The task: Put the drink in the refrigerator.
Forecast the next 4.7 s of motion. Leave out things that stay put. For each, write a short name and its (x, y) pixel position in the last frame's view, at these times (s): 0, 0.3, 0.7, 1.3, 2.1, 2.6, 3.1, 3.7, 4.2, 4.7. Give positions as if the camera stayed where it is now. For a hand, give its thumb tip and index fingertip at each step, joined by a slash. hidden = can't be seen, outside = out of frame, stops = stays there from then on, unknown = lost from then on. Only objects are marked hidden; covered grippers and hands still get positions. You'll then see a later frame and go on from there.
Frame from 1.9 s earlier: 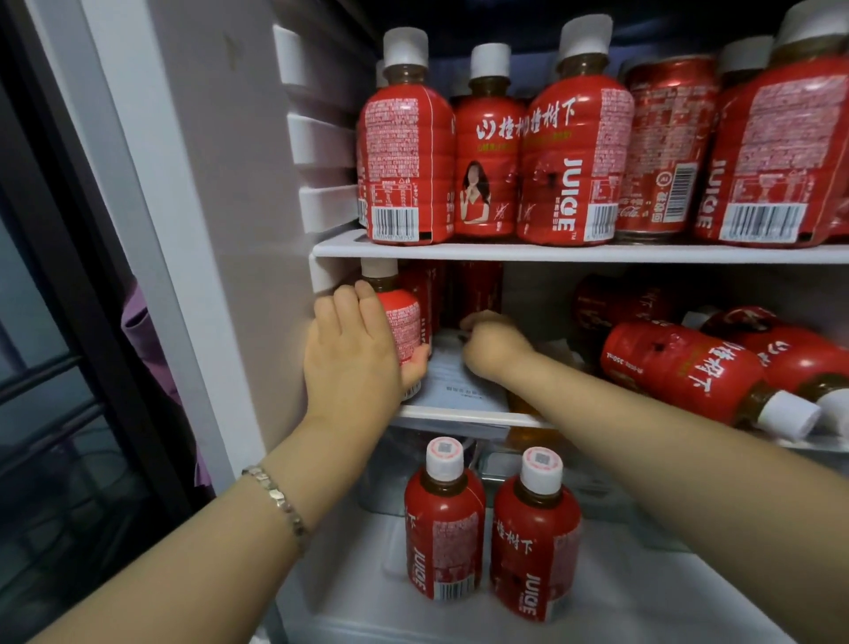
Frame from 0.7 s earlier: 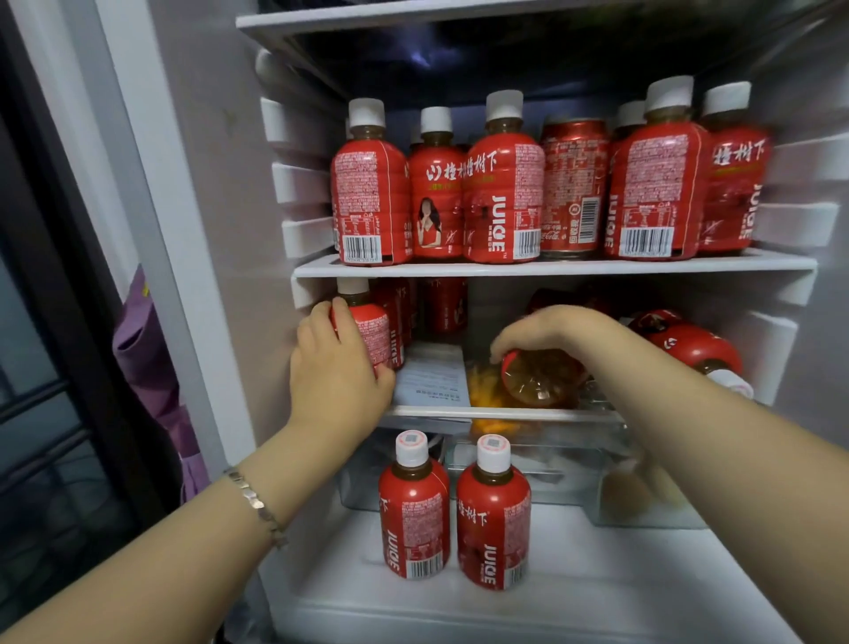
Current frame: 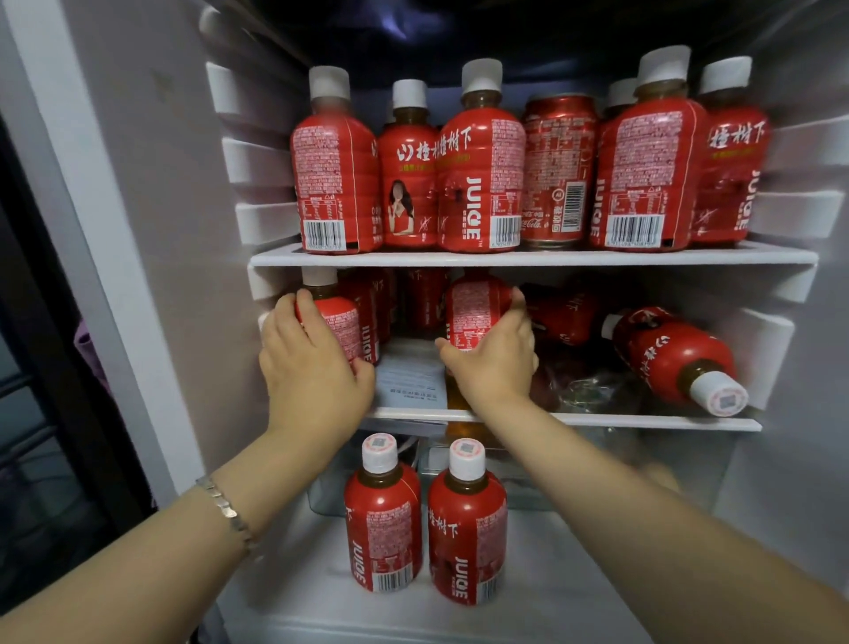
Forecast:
red juice bottle with white cap: (478, 313) (484, 326) (479, 313) (480, 296) (480, 296) (480, 296) (480, 296) (480, 296) hidden hidden
red juice bottle with white cap: (560, 316) (560, 316) (560, 316) (543, 304) (484, 344) (475, 326) (416, 334) (430, 327) (419, 338) (415, 332)
red juice bottle with white cap: (670, 356) (670, 356) (670, 356) (670, 356) (670, 356) (632, 357) (581, 339) (567, 336) (562, 336) (545, 338)
left hand: (355, 360)/(297, 293) (360, 359)/(299, 295) (361, 367)/(296, 304) (359, 374)/(295, 309) (503, 369)/(474, 319) (509, 342)/(456, 305) (455, 307)/(391, 296) (468, 338)/(422, 284) (584, 327)/(560, 282) (526, 324)/(509, 300)
right hand: (438, 338)/(517, 288) (442, 354)/(524, 303) (447, 313)/(504, 310) (530, 303)/(553, 274) (493, 371)/(476, 305) (588, 362)/(640, 329) (560, 325)/(561, 359) (550, 310)/(565, 367) (589, 340)/(583, 342) (498, 351)/(526, 312)

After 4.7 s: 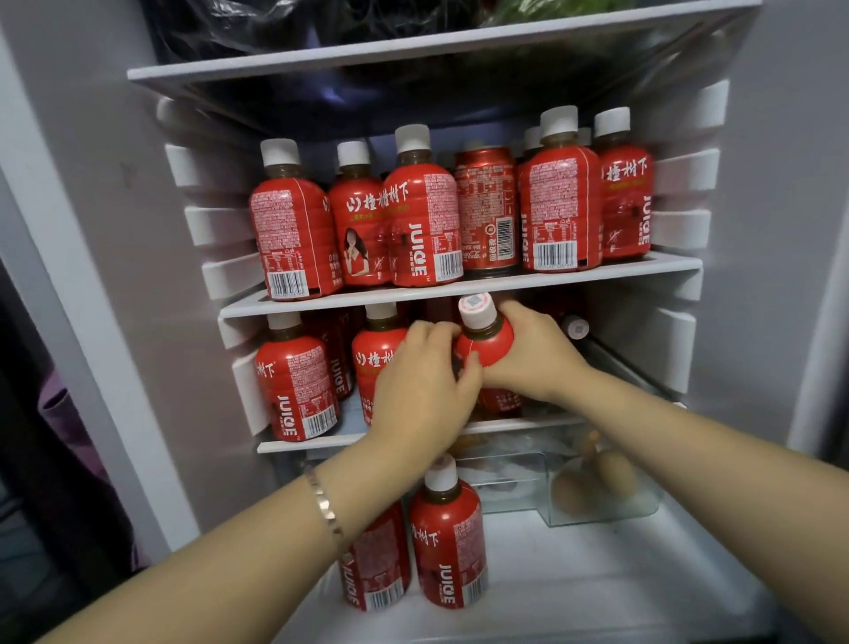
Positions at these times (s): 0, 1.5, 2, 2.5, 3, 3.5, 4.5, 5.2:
red juice bottle with white cap: (379, 361) (375, 335) stops
red juice bottle with white cap: (488, 356) (428, 331) stops
red juice bottle with white cap: (562, 316) (562, 316) (562, 316) (562, 316) (561, 313) (531, 321) (480, 324) (468, 319)
left hand: (475, 344)/(459, 323) (382, 358)/(392, 323) (384, 368)/(399, 327) (387, 369)/(396, 333) (431, 363)/(424, 326) (436, 364)/(431, 328) (439, 368)/(438, 332) (430, 380)/(432, 367)
right hand: (456, 370)/(476, 332) (398, 369)/(422, 325) (405, 351)/(430, 305) (406, 347)/(434, 299) (546, 317)/(555, 291) (498, 329)/(513, 301) (472, 319)/(478, 321) (457, 381)/(447, 376)

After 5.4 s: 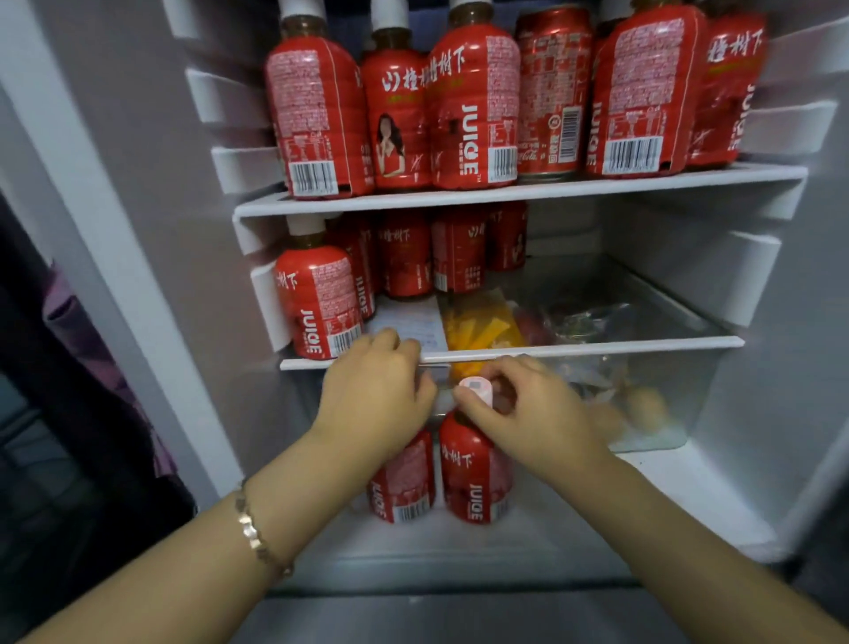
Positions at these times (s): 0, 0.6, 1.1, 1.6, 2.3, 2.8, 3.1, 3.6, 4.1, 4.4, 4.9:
red juice bottle with white cap: (401, 475) (402, 451) (412, 309) (418, 303) (432, 298) (409, 263) (401, 267) (401, 265) (401, 256) stops
red juice bottle with white cap: (475, 458) (479, 446) (492, 303) (487, 294) (471, 254) (478, 273) (461, 272) (459, 274) (475, 241) stops
red juice bottle with white cap: (318, 110) (318, 110) (318, 110) (318, 110) (318, 110) (318, 110) (318, 110) (318, 110) (318, 98) (306, 101) (439, 274)
red juice bottle with white cap: (475, 101) (475, 101) (475, 101) (475, 101) (475, 101) (475, 101) (475, 101) (475, 101) (464, 111) (461, 111) (567, 242)
left hand: (431, 358)/(414, 354) (419, 389)/(397, 390) (431, 239)/(413, 236) (431, 224)/(403, 225) (447, 245)/(413, 245) (437, 287)/(447, 224) (419, 288)/(420, 229) (424, 300)/(421, 262) (382, 95)/(255, 9) (363, 82)/(261, 10) (500, 294)/(419, 204)
right hand: (452, 391)/(471, 389) (430, 481)/(460, 380) (447, 322)/(500, 227) (446, 306)/(491, 230) (463, 302)/(457, 254) (448, 275)/(492, 226) (432, 275)/(479, 225) (446, 319)/(472, 294) (425, 56)/outside (409, 99)/outside (516, 262)/(604, 168)

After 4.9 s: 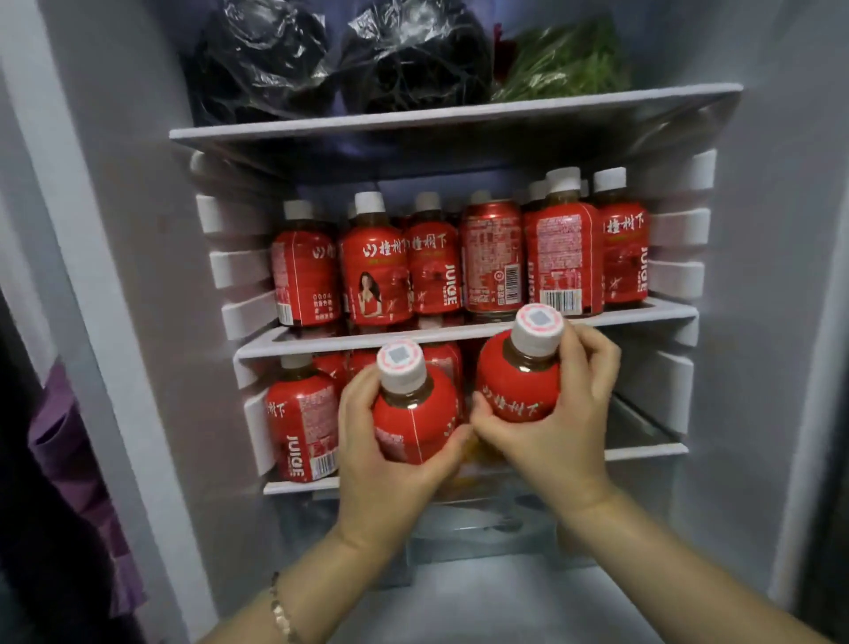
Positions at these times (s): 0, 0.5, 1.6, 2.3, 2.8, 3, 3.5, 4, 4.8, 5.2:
red juice bottle with white cap: (413, 409) (428, 418) (499, 407) (488, 385) (488, 384) (491, 379) stops
red juice bottle with white cap: (520, 372) (523, 406) hidden hidden hidden hidden hidden hidden hidden hidden
red juice bottle with white cap: (375, 271) (375, 271) (375, 271) (375, 271) (375, 271) (375, 271) (381, 268) (424, 285) (511, 408) (512, 404)
red juice bottle with white cap: (565, 252) (565, 252) (565, 252) (565, 252) (565, 252) (565, 252) (562, 253) (616, 268) (573, 387) (556, 358)
left hand: (464, 425)/(394, 357) (475, 419)/(430, 369) (479, 419)/(476, 349) (459, 405)/(456, 349) (458, 407)/(456, 350) (458, 399)/(461, 372) (427, 238)/(344, 205) (475, 291)/(405, 226) (552, 412)/(505, 356) (558, 417)/(508, 357)
right hand: (478, 394)/(539, 319) (489, 410)/(516, 349) (474, 382)/(501, 345) (476, 333)/(481, 337) (477, 345)/(483, 354) (475, 401)/(490, 407) (527, 245)/(585, 183) (556, 272)/(655, 215) (546, 374)/(601, 334) (569, 367)/(550, 375)

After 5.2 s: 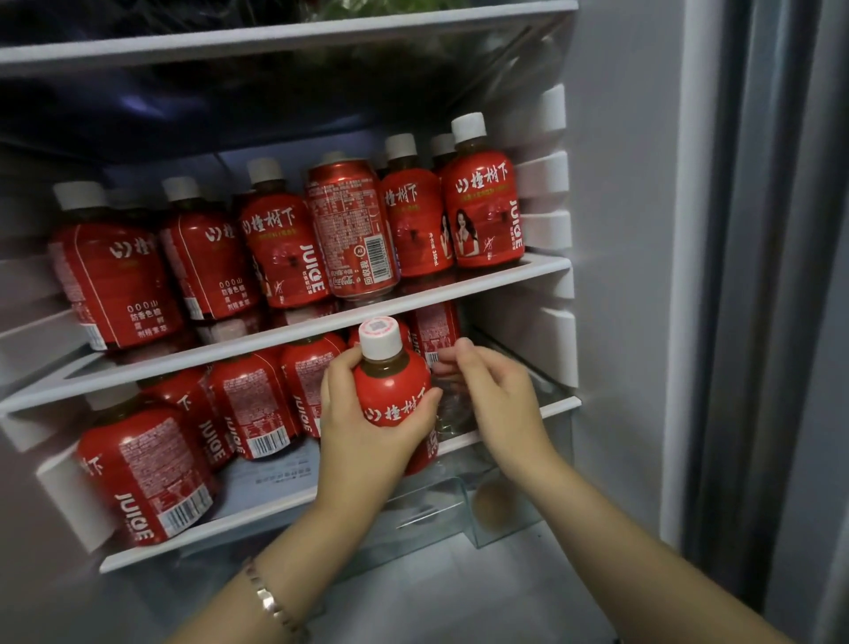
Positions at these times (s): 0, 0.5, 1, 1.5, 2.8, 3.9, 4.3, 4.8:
red juice bottle with white cap: (393, 396) (360, 407) (363, 405) (400, 409) (427, 340) (419, 342) hidden hidden
red juice bottle with white cap: (435, 335) (428, 332) (421, 325) (421, 324) hidden hidden hidden hidden
red cola can: (353, 230) (353, 230) (353, 230) (353, 230) (353, 230) (340, 232) (359, 214) (460, 361)
red juice bottle with white cap: (283, 244) (283, 244) (283, 244) (283, 244) (283, 244) (289, 243) (275, 241) (328, 377)
left hand: (442, 400)/(382, 343) (413, 404)/(347, 350) (408, 406)/(358, 348) (451, 402)/(394, 343) (400, 393)/(412, 350) (305, 224)/(251, 187) (309, 224)/(235, 181) (383, 389)/(292, 314)
right hand: (450, 341)/(431, 354) (416, 356)/(431, 338) (425, 356)/(428, 349) (444, 321)/(425, 328) (410, 377)/(434, 326) (298, 244)/(330, 154) (320, 225)/(378, 141) (409, 366)/(474, 294)

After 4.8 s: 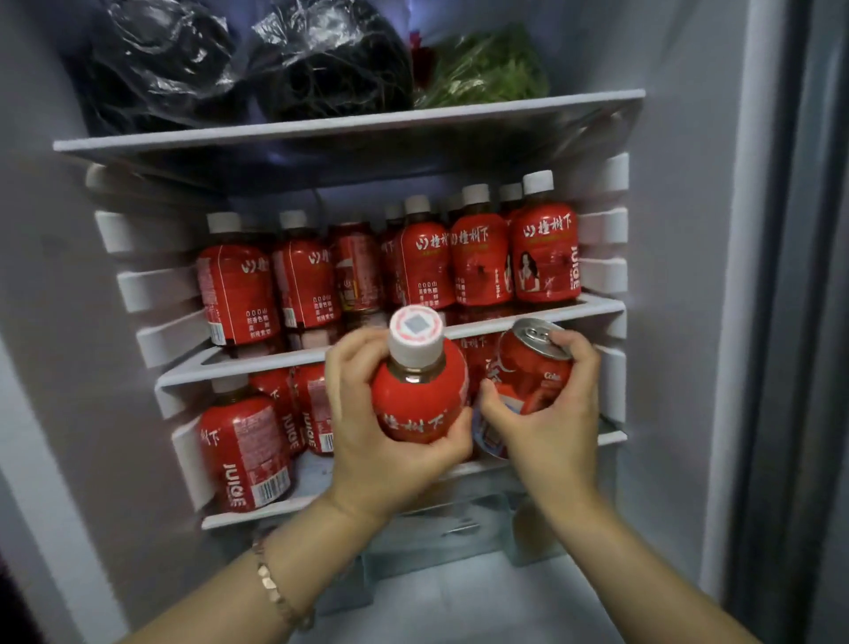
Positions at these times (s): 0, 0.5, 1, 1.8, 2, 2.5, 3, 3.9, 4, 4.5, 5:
red cola can: (523, 385) (505, 381) (493, 365) stops
red juice bottle with white cap: (418, 385) (410, 419) (413, 420) (321, 447) (317, 433) (306, 434) stops
red juice bottle with white cap: (237, 288) (237, 288) (237, 288) (237, 288) (237, 288) (237, 288) (246, 279) (271, 288) (283, 296) (386, 424) (389, 422)
red juice bottle with white cap: (305, 277) (305, 277) (305, 277) (305, 277) (305, 277) (305, 277) (310, 271) (342, 269) (389, 277) (474, 421) (457, 418)
left hand: (461, 400)/(399, 332) (442, 429)/(395, 374) (453, 432)/(402, 377) (308, 412)/(282, 377) (295, 429)/(275, 394) (254, 312)/(246, 276) (275, 280)/(214, 235) (302, 317)/(261, 242) (328, 322)/(263, 242) (428, 443)/(373, 369) (404, 405)/(395, 381)
right hand: (476, 385)/(540, 329) (472, 379)/(528, 325) (480, 376)/(524, 342) (302, 468)/(340, 373) (293, 447)/(341, 373) (332, 353)/(339, 360) (284, 304)/(276, 249) (312, 301)/(335, 227) (340, 301)/(389, 226) (423, 441)/(469, 364) (413, 420)/(435, 355)

